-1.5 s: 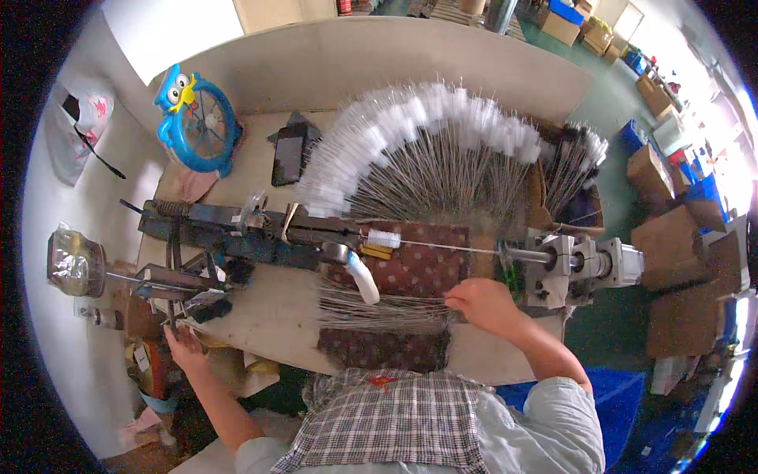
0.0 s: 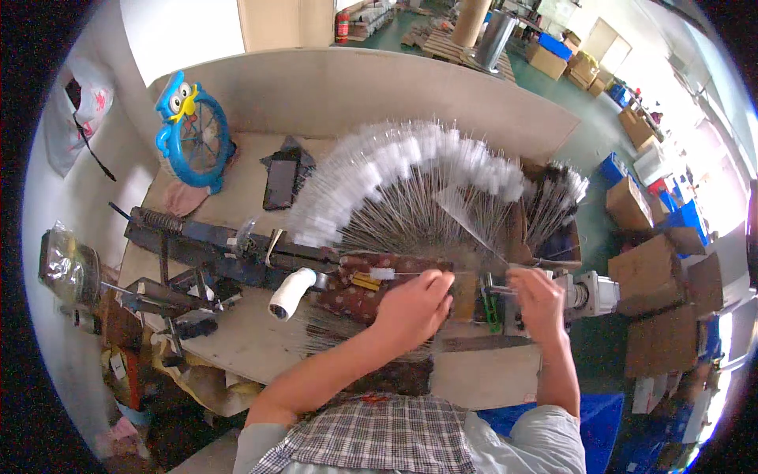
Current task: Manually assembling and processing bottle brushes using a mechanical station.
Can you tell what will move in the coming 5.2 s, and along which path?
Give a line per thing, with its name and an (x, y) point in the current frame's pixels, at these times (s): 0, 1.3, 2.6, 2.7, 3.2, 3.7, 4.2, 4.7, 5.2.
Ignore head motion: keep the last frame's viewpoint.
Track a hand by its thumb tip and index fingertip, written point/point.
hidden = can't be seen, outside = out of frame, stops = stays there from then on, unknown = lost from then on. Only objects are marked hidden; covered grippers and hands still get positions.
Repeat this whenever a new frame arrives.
white clamp lever handle: (291, 293) (296, 294) (337, 304) (337, 304) (337, 304) (337, 304) hidden hidden hidden
yellow brass guide tool: (365, 281) (350, 271) (362, 295) (367, 292) (404, 274) (416, 279) (365, 258) (370, 275) hidden
thin metal wire stem: (471, 230) (446, 282) (407, 274) (407, 274) (388, 274) (388, 274) (459, 281) hidden hidden
tuft of white bristles: hidden hidden (219, 305) (223, 305) (325, 308) (403, 272) (357, 268) stops
left hand: (445, 295)/(449, 285) (296, 284)/(318, 292) (217, 306)/(229, 308) (218, 306)/(229, 307) (319, 315)/(327, 322) (398, 282)/(406, 287) (354, 275)/(366, 280) (338, 269)/(365, 277) (345, 274)/(354, 277)
right hand: (518, 285)/(515, 273) (347, 271)/(351, 267) (372, 298)/(367, 287) (376, 298)/(369, 287) (415, 279)/(415, 263) (431, 283)/(425, 270) (380, 260)/(382, 251) (373, 270)/(374, 264) (368, 282)/(365, 260)

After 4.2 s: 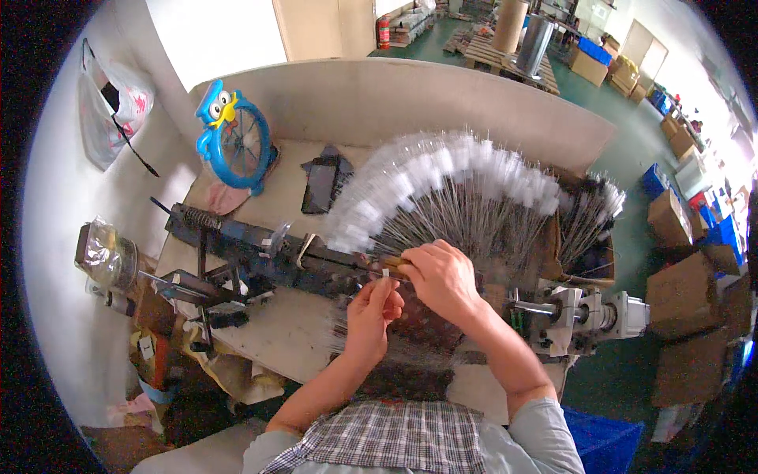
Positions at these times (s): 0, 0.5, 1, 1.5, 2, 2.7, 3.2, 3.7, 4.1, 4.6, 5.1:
yellow brass guide tool: (396, 264) (399, 282) hidden hidden hidden hidden hidden hidden hidden hidden (392, 286)
thin metal wire stem: (486, 294) hidden hidden hidden hidden hidden hidden hidden hidden (418, 286) hidden
left hand: (383, 280)/(394, 286) (368, 273)/(394, 283) (374, 279)/(383, 282) (384, 283)/(386, 283) (366, 279)/(382, 278) (386, 283)/(387, 274) (360, 279)/(375, 280) (389, 280)/(390, 276) (382, 279)/(382, 277) (345, 281)/(379, 274) (344, 317)/(352, 302)
right hand: (408, 267)/(411, 259) (401, 276)/(404, 271) (395, 288)/(393, 267) (400, 292)/(395, 275) (385, 288)/(384, 266) (403, 291)/(399, 274) (391, 284)/(393, 262) unknown

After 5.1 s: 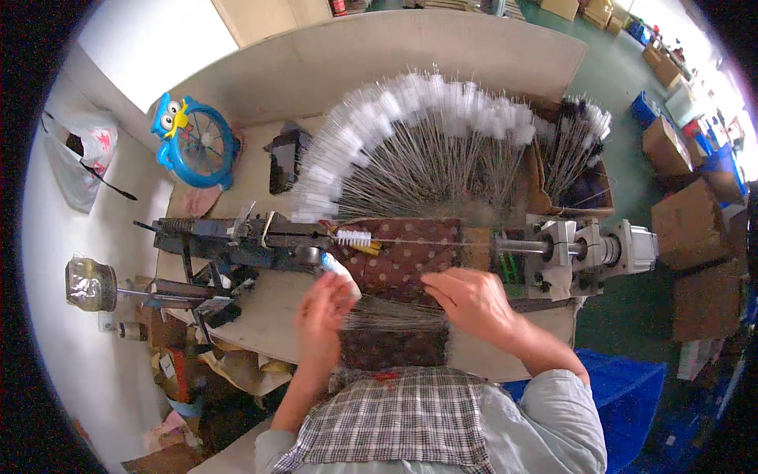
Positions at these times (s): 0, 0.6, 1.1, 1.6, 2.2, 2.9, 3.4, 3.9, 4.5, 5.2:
white clamp lever handle: (340, 274) (340, 274) (349, 281) (324, 279) (324, 279) (324, 279) (347, 278) (334, 275) stops
yellow brass guide tool: (367, 249) (367, 249) (367, 249) (367, 249) (367, 249) (367, 249) (367, 249) (367, 249) (365, 266) (381, 231)
white-bristled wire bottle brush: (381, 241) (381, 241) (381, 241) (381, 241) (397, 222) hidden hidden hidden hidden hidden
thin metal wire stem: hidden hidden hidden (500, 243) (428, 188) (459, 246) (449, 243) (413, 247) (413, 247) (367, 239)
tuft of white bristles: hidden hidden hidden hidden hidden hidden hidden hidden (239, 292) (329, 255)
left hand: (319, 292)/(329, 275) (186, 337)/(199, 332) (352, 276)/(357, 275) (339, 307)/(357, 322) (421, 235)/(424, 231) (344, 275)/(365, 289) (350, 271)/(350, 279) (360, 272)/(350, 276) (237, 290)/(247, 297) (325, 290)/(324, 289)
right hand: (437, 293)/(431, 277) (460, 304)/(463, 298) (472, 305)/(465, 295) (548, 266)/(541, 253) (498, 219)/(493, 203) (353, 246)/(355, 239) (344, 242)/(350, 238) (374, 281)/(362, 275) (374, 276)/(372, 267) (395, 237)/(393, 224)

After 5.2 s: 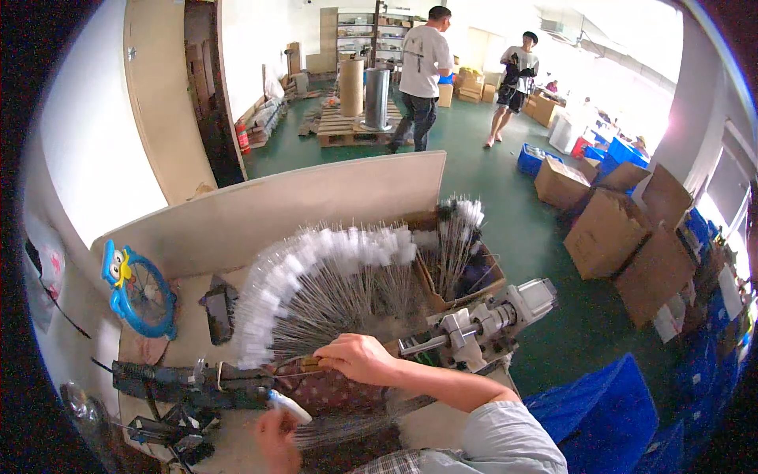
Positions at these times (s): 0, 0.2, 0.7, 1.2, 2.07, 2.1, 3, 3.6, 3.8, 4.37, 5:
yellow brass guide tool: (310, 361) (321, 365) (326, 368) (316, 372) (299, 379) (298, 379) hidden hidden hidden hidden hidden
thin metal wire stem: (302, 370) (302, 366) (306, 369) hidden hidden hidden hidden hidden hidden hidden (322, 375)
tuft of white bristles: (276, 388) (303, 370) (314, 366) (292, 371) (287, 374) (286, 374) (290, 373) (289, 373) (289, 372) (289, 373) (295, 376)
left hand: (281, 417)/(280, 417) (301, 377)/(307, 380) (314, 373)/(318, 376) (292, 375)/(299, 376) (272, 382)/(290, 376) (272, 382)/(289, 377) (294, 379)/(296, 377) (293, 379)/(295, 376) (292, 381)/(294, 378) (290, 380)/(294, 373) (259, 387)/(289, 372)
right hand: (322, 364)/(318, 354) (334, 364)/(330, 355) (341, 368)/(336, 360) (306, 374)/(309, 371) (294, 380)/(291, 368) (293, 382)/(288, 369) (309, 382)/(296, 365) (310, 379)/(300, 367) (308, 380)/(299, 368) (303, 380)/(292, 365) (328, 379)/(323, 373)

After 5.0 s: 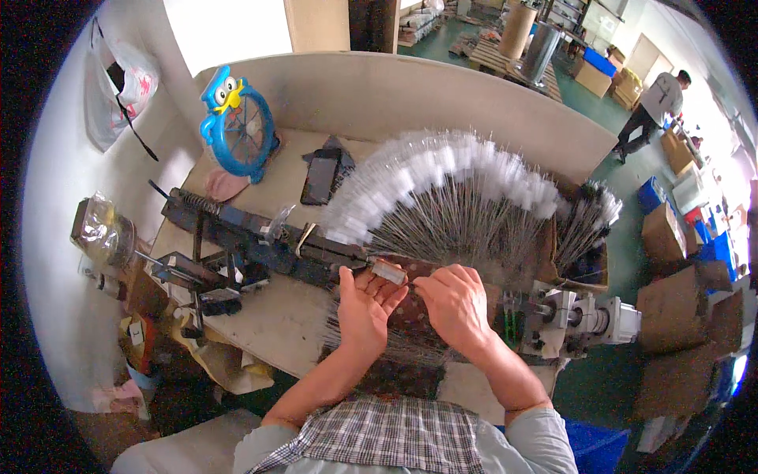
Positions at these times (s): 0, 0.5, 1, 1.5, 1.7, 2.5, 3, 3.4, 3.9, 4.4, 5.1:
white clamp lever handle: hidden (373, 301) (373, 301) (376, 302) (351, 281) (315, 281) (315, 281) (318, 285) (372, 300) (362, 296) (362, 296)
yellow brass guide tool: hidden (387, 277) (387, 277) (387, 277) (387, 277) (387, 277) (387, 275) (386, 274) (384, 273) (383, 290) (414, 298)
thin metal wire stem: hidden hidden hidden hidden hidden (477, 234) (488, 292) (459, 291) (484, 294) (435, 280) (417, 274)
left hand: (343, 266)/(383, 264) (316, 306)/(322, 297) (174, 319)/(181, 316) (370, 306)/(376, 303) (334, 265)/(360, 279) (478, 295)/(483, 284) (394, 331)/(395, 320) (309, 275)/(340, 289) (375, 289)/(376, 293) (313, 288)/(314, 288) (274, 299)/(277, 301)
right hand: (422, 291)/(422, 283) (445, 325)/(442, 316) (460, 345)/(459, 338) (474, 340)/(468, 331) (471, 349)/(463, 337) (518, 282)/(513, 271) (409, 289)/(412, 280) (371, 268)/(376, 264) (407, 285)/(406, 278) (395, 300)/(393, 290) (426, 302)/(419, 287)

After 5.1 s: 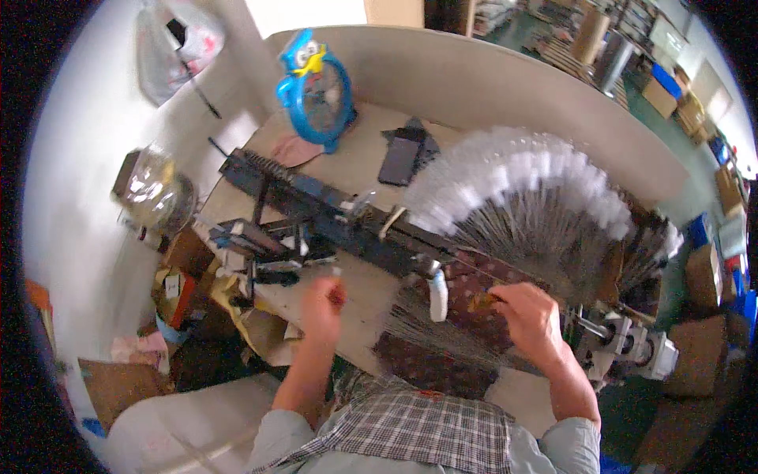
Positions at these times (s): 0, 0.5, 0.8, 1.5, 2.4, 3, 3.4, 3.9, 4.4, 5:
yellow brass guide tool: (483, 301) (511, 292) (488, 276) hidden (473, 269) hidden hidden hidden hidden hidden
thin metal wire stem: (491, 277) (483, 279) (475, 272) hidden (550, 304) hidden hidden hidden hidden hidden
tuft of white bristles: (335, 271) (495, 280) (456, 262) (434, 261) (461, 263) stops
left hand: (333, 281)/(336, 282) (487, 289)/(490, 288) (454, 273)/(459, 275) (414, 266)/(433, 261) (448, 267)/(457, 264) (463, 267)/(466, 260) (457, 268)/(462, 262) stops
right hand: (499, 308)/(495, 292) (525, 299)/(525, 288) (509, 282)/(512, 271) (454, 274)/(457, 271) (477, 285)/(485, 257) (487, 286)/(489, 268) (477, 285)/(479, 266) (478, 280)/(487, 258) (478, 282)/(477, 264) (477, 281)/(477, 262)

